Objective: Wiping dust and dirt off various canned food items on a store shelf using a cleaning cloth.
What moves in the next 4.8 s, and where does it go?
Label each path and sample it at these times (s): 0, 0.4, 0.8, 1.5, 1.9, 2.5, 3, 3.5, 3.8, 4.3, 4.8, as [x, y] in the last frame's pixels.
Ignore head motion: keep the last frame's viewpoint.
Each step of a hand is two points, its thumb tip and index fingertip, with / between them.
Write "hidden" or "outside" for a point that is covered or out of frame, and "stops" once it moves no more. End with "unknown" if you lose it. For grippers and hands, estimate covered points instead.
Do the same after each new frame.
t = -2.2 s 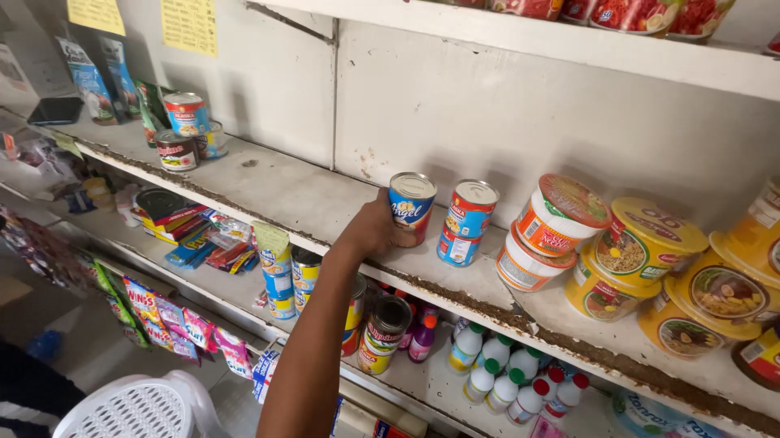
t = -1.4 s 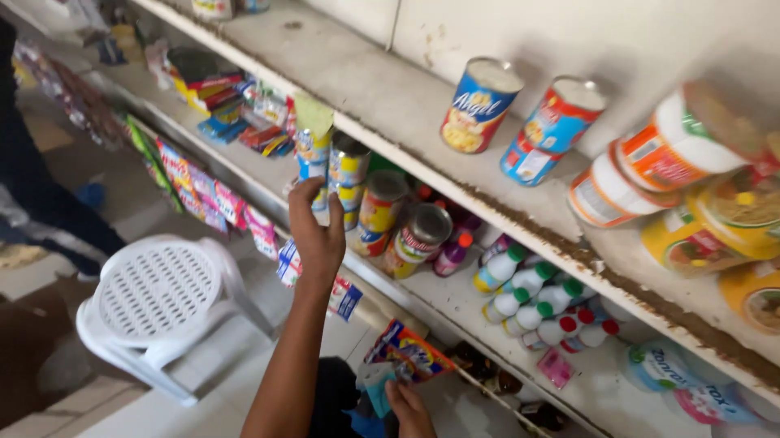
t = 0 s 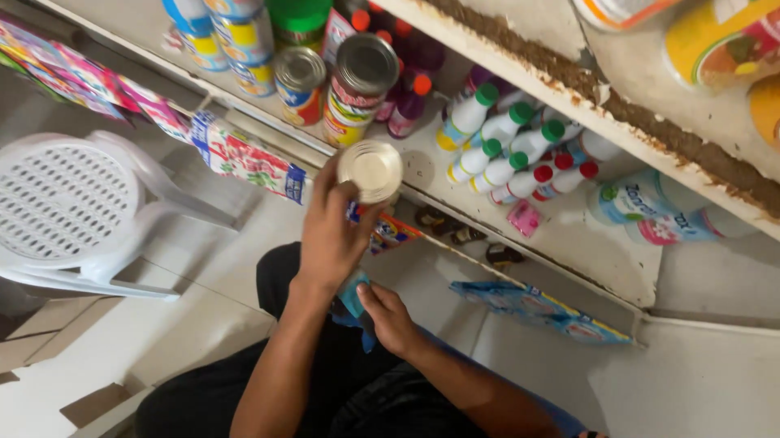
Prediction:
yellow and red can: [369, 178] [404, 153] stops
blue and red Angel milk can: [301, 88] [301, 88] [301, 88] [261, 99] [213, 142] outside outside outside outside outside outside
blue and grey cleaning cloth: [355, 298] [364, 290] [363, 287] [362, 282] [367, 281] [319, 366] outside [473, 371] outside outside outside
left hand: [383, 203]/[353, 193] [409, 179]/[394, 158] [331, 155]/[314, 138] [299, 115]/[270, 95] [272, 156]/[238, 156] [285, 410]/[178, 413] outside outside outside outside outside
right hand: [359, 285]/[360, 310] [374, 284]/[360, 297] [374, 278]/[367, 297] [372, 278]/[365, 292] [378, 280]/[366, 290] [320, 376]/[290, 333] outside [513, 406]/[461, 351] outside outside/[435, 383] outside

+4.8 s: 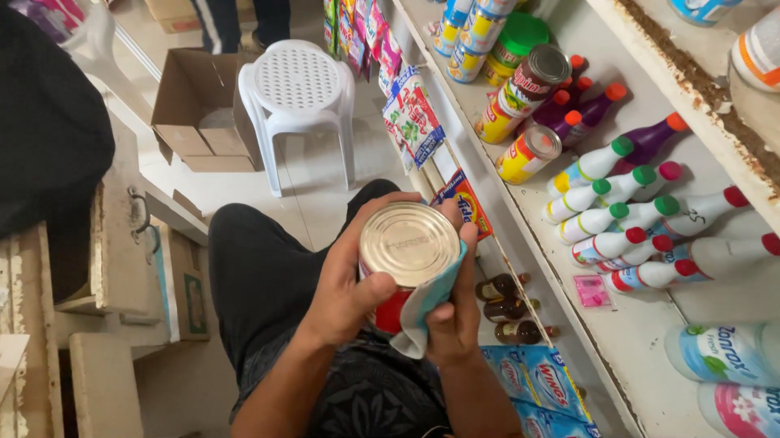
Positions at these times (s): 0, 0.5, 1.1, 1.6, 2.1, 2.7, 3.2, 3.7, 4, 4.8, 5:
blue and red Angel milk can: [407, 264] [368, 240] [441, 236] [431, 258] [429, 248] [388, 274] [423, 258] [396, 277] [394, 251] [378, 240] [406, 239]
blue and grey cleaning cloth: [429, 304] [396, 267] [488, 254] [492, 293] [450, 269] [442, 297] [461, 274] [439, 320] [422, 289] [412, 275] [426, 281]
left hand: [406, 285]/[409, 199] [349, 231]/[355, 177] [409, 212]/[424, 161] [415, 249]/[455, 155] [434, 238]/[415, 173] [343, 267]/[385, 192] [447, 274]/[411, 190] [355, 269]/[388, 193] [393, 255]/[370, 182] [347, 237]/[350, 169] [421, 258]/[388, 185]
right hand: [440, 306]/[467, 226] [378, 285]/[415, 223] [474, 266]/[467, 245] [489, 307]/[482, 278] [443, 278]/[487, 213] [434, 325]/[426, 263] [428, 297]/[492, 228] [444, 328]/[417, 246] [400, 312]/[429, 226] [387, 305]/[424, 218] [432, 285]/[429, 239]

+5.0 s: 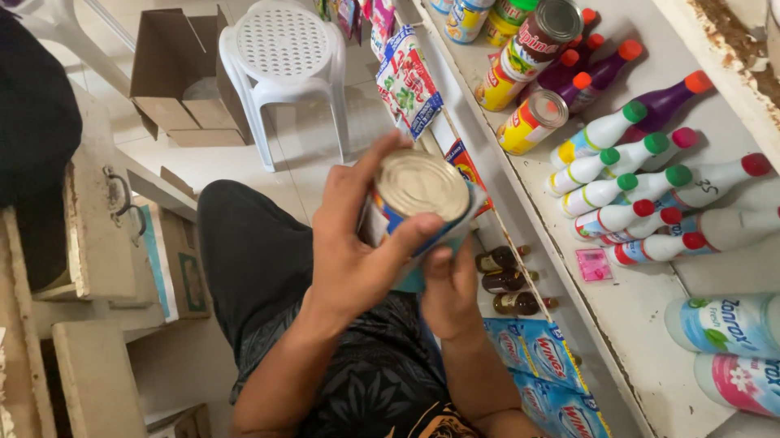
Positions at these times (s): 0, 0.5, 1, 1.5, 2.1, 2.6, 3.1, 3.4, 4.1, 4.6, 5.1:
blue and red Angel milk can: [414, 204] [450, 235] [375, 215] [411, 247] [403, 231] [409, 221] [427, 235] [391, 209] [404, 220] [401, 272] [414, 244]
blue and grey cleaning cloth: [436, 249] [509, 201] [402, 240] [456, 215] [440, 246] [440, 261] [467, 241] [429, 259] [442, 251] [442, 228] [449, 244]
left hand: [432, 225]/[394, 142] [451, 331]/[427, 171] [385, 275]/[340, 161] [400, 284]/[406, 198] [402, 279]/[363, 168] [407, 281]/[371, 177] [429, 288]/[395, 180] [412, 264]/[342, 151] [420, 274]/[357, 159] [383, 321]/[407, 214] [401, 295]/[398, 190]
right hand: [443, 254]/[438, 203] [529, 238]/[493, 177] [388, 252]/[406, 186] [474, 230]/[434, 180] [466, 244]/[430, 189] [473, 224]/[436, 198] [483, 234]/[450, 182] [441, 244]/[421, 191] [440, 230]/[415, 196] [438, 227]/[423, 166] [445, 230]/[420, 176]

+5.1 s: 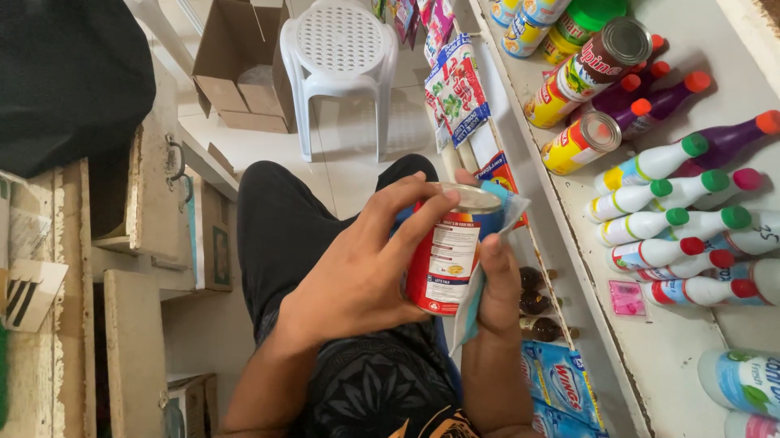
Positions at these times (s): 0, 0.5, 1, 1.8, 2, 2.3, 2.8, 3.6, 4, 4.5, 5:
blue and red Angel milk can: [453, 251] [445, 252] [462, 267] [451, 267] [448, 241] [445, 244] [453, 242] [447, 239] stops
blue and grey cleaning cloth: [487, 255] [471, 275] [501, 250] [492, 244] [478, 251] [475, 258] [481, 253] [475, 251] stops
left hand: [432, 300]/[450, 194] [421, 303]/[443, 188] [446, 313]/[460, 205] [428, 313]/[461, 209] [441, 291]/[444, 179] [428, 298]/[451, 177] [433, 292]/[457, 177] [429, 290]/[451, 174] [430, 283]/[446, 169] stops
right hand: [488, 241]/[464, 183] [491, 236]/[452, 199] [511, 224]/[465, 182] [531, 214]/[473, 173] [494, 217]/[470, 176] [483, 222]/[464, 186] [486, 220]/[466, 181] [478, 217]/[461, 176] stops

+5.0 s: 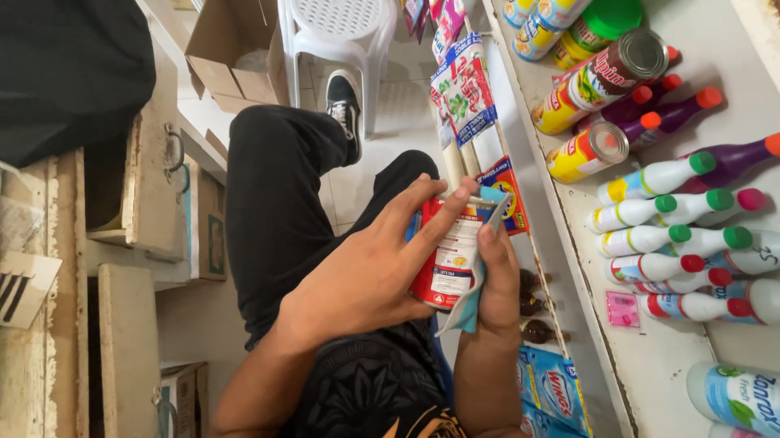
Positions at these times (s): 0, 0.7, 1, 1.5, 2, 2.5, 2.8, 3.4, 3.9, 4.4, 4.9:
blue and red Angel milk can: [451, 253] [446, 252] [445, 253] [437, 267] [439, 241] [458, 274] [447, 243] [437, 256] [434, 255] [439, 277] [431, 267]
blue and grey cleaning cloth: [478, 265] [472, 264] [471, 270] [475, 270] [448, 267] [501, 277] [461, 266] [473, 272] [469, 272] [476, 286] [463, 278]
left hand: [432, 300]/[462, 191] [426, 306]/[456, 187] [425, 306]/[456, 190] [417, 322]/[439, 199] [411, 273]/[451, 206] [433, 321]/[469, 216] [409, 277]/[448, 198] [416, 311]/[440, 195] [421, 308]/[446, 201] [434, 297]/[455, 198] [453, 259]/[440, 197]
right hand: [484, 234]/[467, 188] [480, 231]/[462, 194] [481, 233]/[462, 191] [501, 246]/[449, 195] [428, 254]/[451, 191] [477, 269]/[462, 193] [435, 258]/[475, 186] [473, 253]/[435, 207] [464, 253]/[447, 194] [471, 281]/[458, 175] [494, 231]/[439, 181]

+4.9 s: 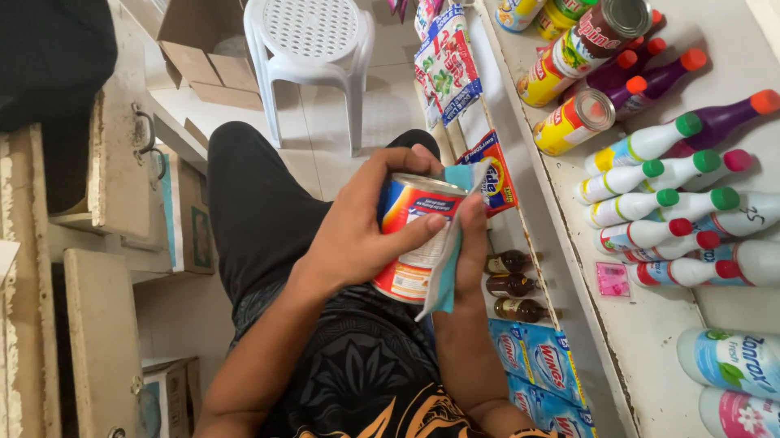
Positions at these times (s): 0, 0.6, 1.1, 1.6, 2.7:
blue and red Angel milk can: [417, 238] [434, 223] [411, 223] [398, 187] [450, 146]
blue and grey cleaning cloth: [450, 249] [462, 245] [430, 255] [424, 241] [450, 232]
left hand: [437, 227]/[421, 167] [441, 207]/[414, 153] [423, 188]/[423, 170] [418, 196]/[387, 134] [437, 153]/[438, 122]
right hand: [477, 199]/[422, 155] [495, 183]/[465, 142] [439, 226]/[442, 163] [449, 202]/[444, 149] [490, 147]/[424, 149]

